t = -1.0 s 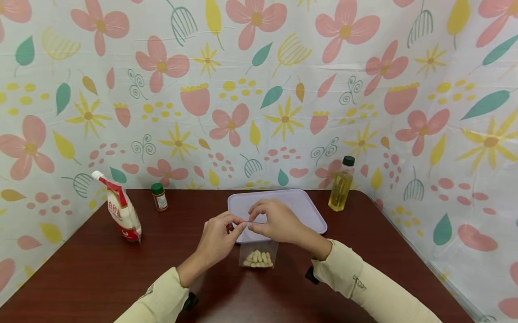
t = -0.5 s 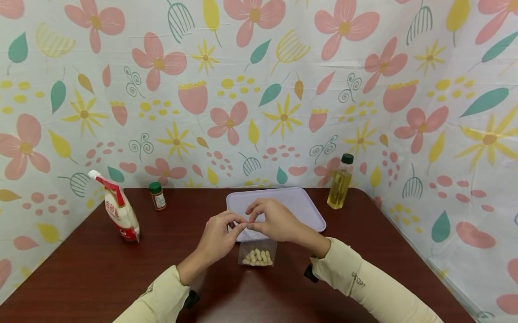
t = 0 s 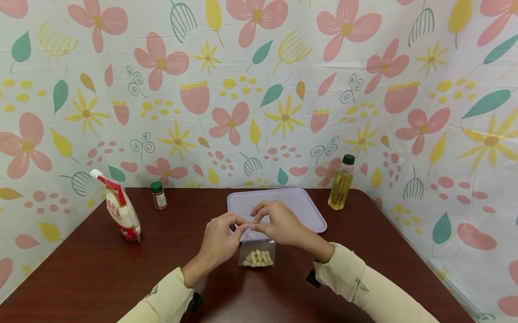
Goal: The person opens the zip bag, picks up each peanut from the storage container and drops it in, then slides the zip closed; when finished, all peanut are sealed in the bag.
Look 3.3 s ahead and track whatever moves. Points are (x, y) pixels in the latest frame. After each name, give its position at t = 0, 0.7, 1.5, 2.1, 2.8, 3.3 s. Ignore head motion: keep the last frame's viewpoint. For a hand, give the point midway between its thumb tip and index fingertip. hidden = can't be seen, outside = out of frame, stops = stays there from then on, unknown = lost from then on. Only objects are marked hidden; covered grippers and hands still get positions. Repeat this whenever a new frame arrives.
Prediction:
clear zip bag of peanuts: (257, 247) (257, 246) (254, 244) (247, 237) (233, 232) (212, 222)
left hand: (258, 226) (253, 227) (250, 224) (242, 219) (224, 213) (202, 207)
right hand: (260, 228) (275, 232) (282, 228) (276, 220) (260, 214) (238, 204)

